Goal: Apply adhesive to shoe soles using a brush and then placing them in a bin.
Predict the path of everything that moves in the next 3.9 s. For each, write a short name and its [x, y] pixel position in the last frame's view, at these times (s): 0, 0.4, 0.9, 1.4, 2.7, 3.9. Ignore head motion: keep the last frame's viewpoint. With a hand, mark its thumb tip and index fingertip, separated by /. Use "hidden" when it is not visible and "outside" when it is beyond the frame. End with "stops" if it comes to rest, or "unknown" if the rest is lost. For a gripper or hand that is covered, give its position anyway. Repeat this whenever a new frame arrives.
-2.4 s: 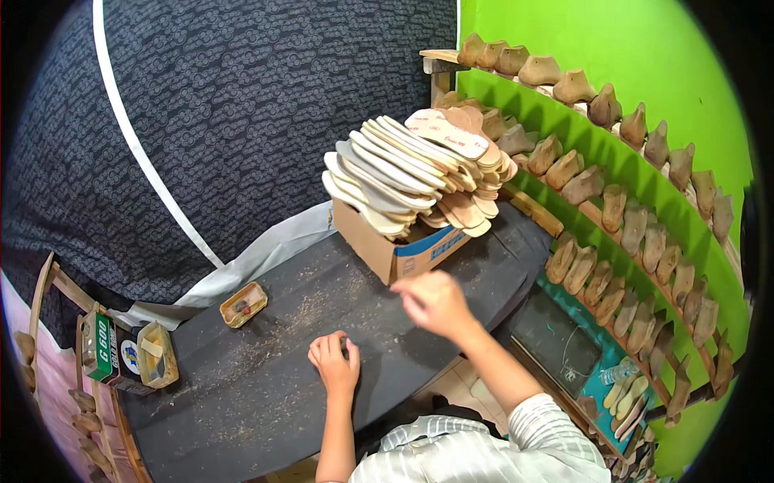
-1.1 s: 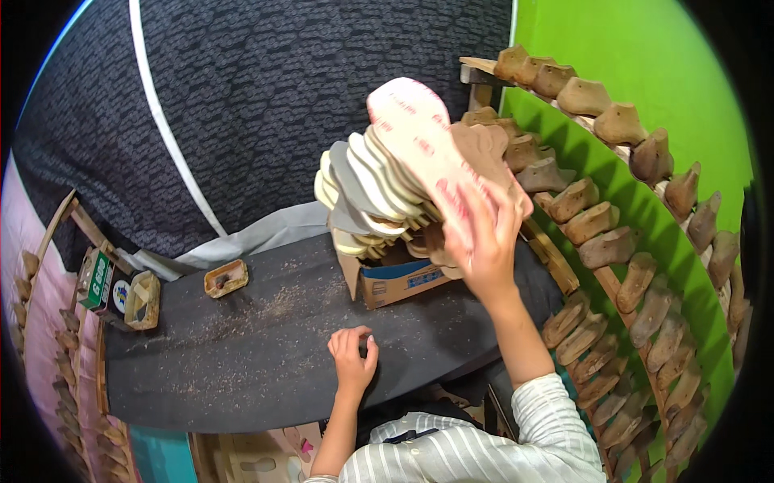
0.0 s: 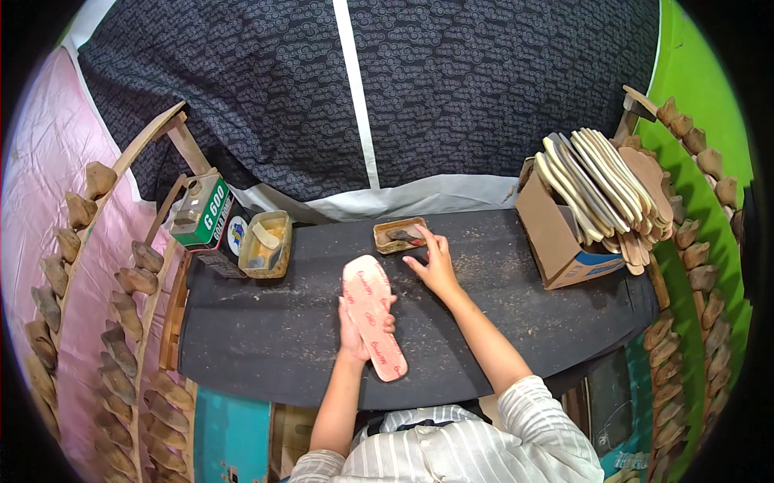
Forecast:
glue brush with red handle: [408, 238] [401, 237] [394, 248] [364, 307] [365, 297] [368, 297]
left hand: [337, 296]/[380, 287] [335, 302]/[380, 292] [337, 304]/[381, 294] [341, 304]/[375, 296] [338, 310]/[375, 302] [332, 311]/[371, 297]
right hand: [408, 258]/[418, 228] [406, 241]/[405, 230] [407, 265]/[401, 252] [378, 329]/[376, 314] [376, 322]/[377, 308] [379, 317]/[376, 303]

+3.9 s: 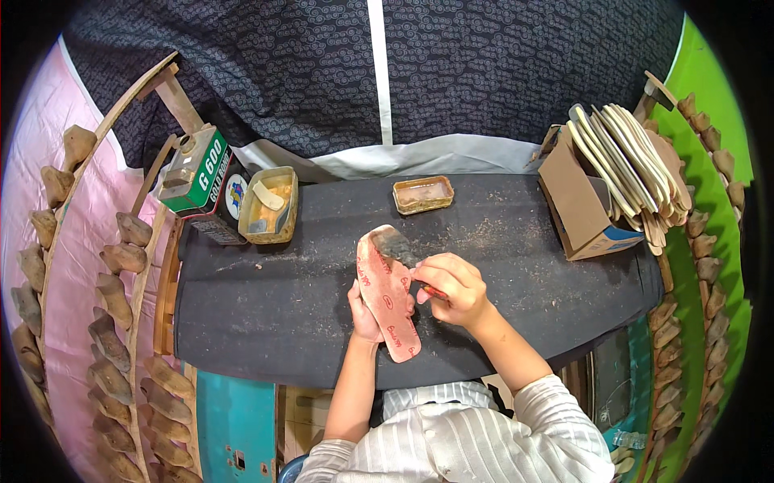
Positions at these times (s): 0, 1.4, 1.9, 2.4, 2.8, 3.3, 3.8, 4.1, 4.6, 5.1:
glue brush with red handle: [410, 264] [417, 257] [420, 284] [406, 273] [398, 291] [386, 309] [399, 328] [391, 321] [405, 316] [410, 325]
left hand: [351, 279]/[394, 263] [345, 277]/[388, 256] [342, 278]/[381, 259] [339, 280]/[374, 256] [341, 280]/[376, 257] [342, 280]/[391, 263] [344, 278]/[394, 267] [343, 279]/[392, 265] [346, 277]/[392, 264] [339, 277]/[379, 254]
right hand: [415, 287]/[416, 272] [428, 284]/[430, 271] [432, 296]/[430, 283] [418, 303]/[415, 288] [414, 318]/[408, 303] [411, 339]/[403, 326] [415, 349]/[406, 334] [412, 345]/[403, 331] [424, 333]/[411, 324] [431, 339]/[416, 329]

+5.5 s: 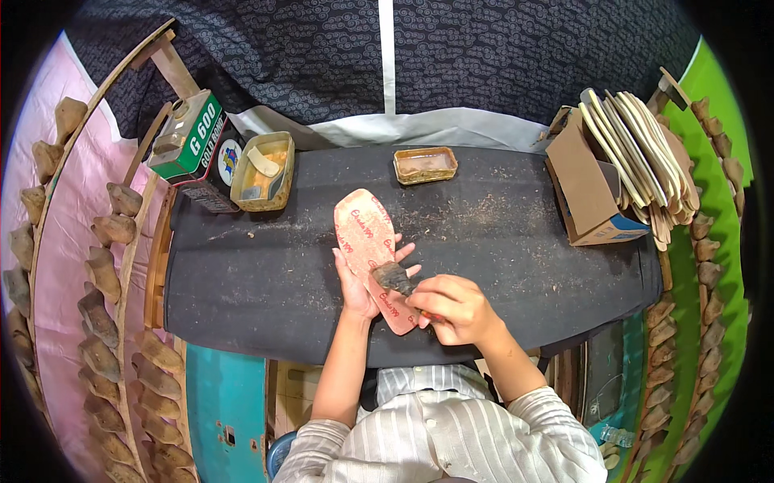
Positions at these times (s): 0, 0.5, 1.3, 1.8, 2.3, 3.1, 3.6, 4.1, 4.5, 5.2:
pink shoe sole with red print: [375, 261] [372, 259] [374, 262] [377, 264] [370, 260] [374, 249] [360, 248] [351, 242] [344, 246] [341, 246]
glue brush with red handle: [409, 291] [413, 291] [412, 245] [407, 225] [402, 272] [395, 280] [386, 292] [401, 312] [402, 315] [397, 306]
left hand: [330, 249]/[381, 226] [329, 248]/[376, 224] [331, 246]/[384, 234] [338, 245]/[390, 230] [328, 244]/[370, 221] [347, 246]/[379, 227] [335, 249]/[362, 221] [326, 248]/[349, 217] [321, 254]/[342, 221] [317, 256]/[338, 222]
right hand: [426, 311]/[414, 299] [432, 305]/[420, 293] [432, 270]/[421, 257] [421, 257]/[418, 239] [418, 295]/[410, 282] [417, 307]/[407, 294] [407, 320]/[398, 307] [418, 338]/[412, 327] [419, 341]/[413, 331] [417, 336]/[409, 323]

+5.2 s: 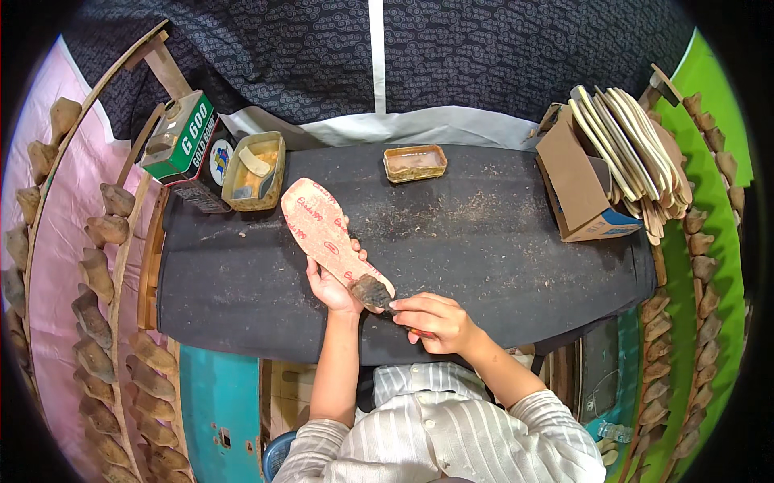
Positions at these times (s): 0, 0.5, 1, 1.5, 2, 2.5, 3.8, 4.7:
glue brush with red handle: [387, 303] [382, 313] [389, 316] [396, 318] [398, 319] [424, 282] [404, 305] [413, 301]
left hand: [306, 255]/[328, 221] [303, 257]/[322, 223] [298, 259]/[313, 222] [297, 259]/[312, 222] [298, 259]/[312, 223] [304, 255]/[319, 221] stops
right hand: [407, 333]/[399, 320] [399, 339]/[392, 325] [407, 335]/[401, 325] [413, 335]/[404, 324] [419, 333]/[407, 324] [443, 295]/[437, 284] [428, 313]/[418, 305] [431, 311]/[421, 301]

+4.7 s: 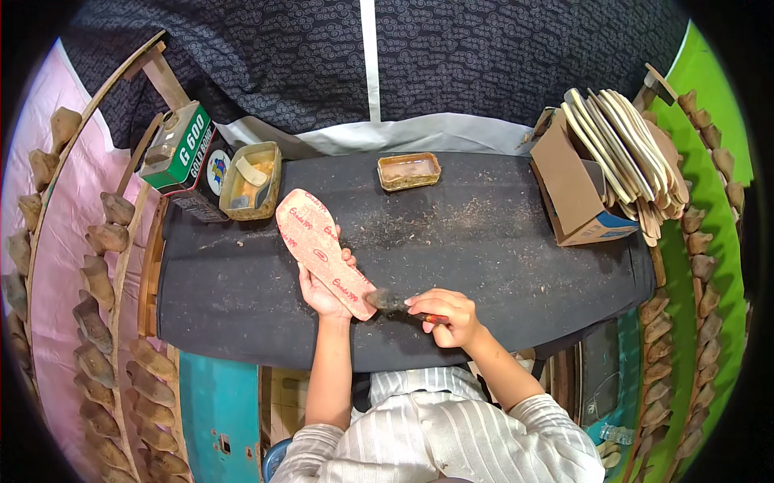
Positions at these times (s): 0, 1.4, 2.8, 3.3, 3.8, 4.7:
pink shoe sole with red print: [323, 255] [339, 256] [356, 259] [333, 254] [339, 256] [351, 251]
glue brush with red handle: [405, 308] [379, 305] [367, 234] [398, 331] [432, 172] [415, 174]
left hand: [300, 260]/[318, 228] [316, 258]/[341, 230] [325, 262]/[354, 238] [305, 257]/[329, 226] [311, 258]/[333, 228] [322, 251]/[350, 226]
right hand: [424, 318]/[413, 308] [395, 327]/[386, 312] [387, 268]/[377, 254] [416, 347]/[406, 340] [440, 182]/[438, 172] [413, 242]/[418, 217]

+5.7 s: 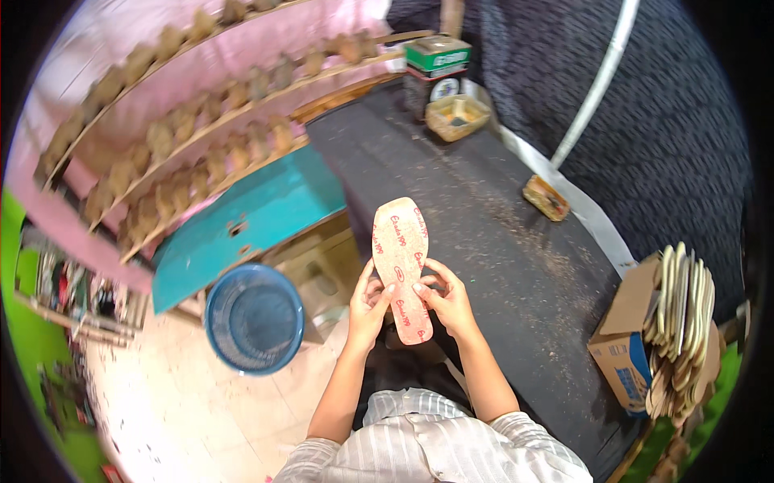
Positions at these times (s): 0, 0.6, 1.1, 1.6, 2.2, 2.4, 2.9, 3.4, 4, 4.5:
pink shoe sole with red print: [403, 272] [251, 326] [243, 333] [266, 329] [265, 327] [254, 323] [254, 323] [254, 323] [254, 323] hidden
left hand: [391, 286]/[371, 257] [263, 343]/[243, 325] [256, 347]/[238, 329] [272, 340]/[257, 321] [270, 336]/[258, 320] [257, 335]/[250, 324] [227, 347]/[224, 344] [286, 358]/[282, 352] [444, 413]/[443, 408] [549, 413]/[551, 409]
right hand: [414, 286]/[418, 261] [269, 331]/[270, 309] [255, 337]/[258, 325] [272, 334]/[278, 325] [276, 333]/[281, 324] [269, 330]/[272, 326] [259, 336]/[261, 334] [344, 407]/[349, 409] [480, 460]/[484, 465] [643, 435]/[655, 434]

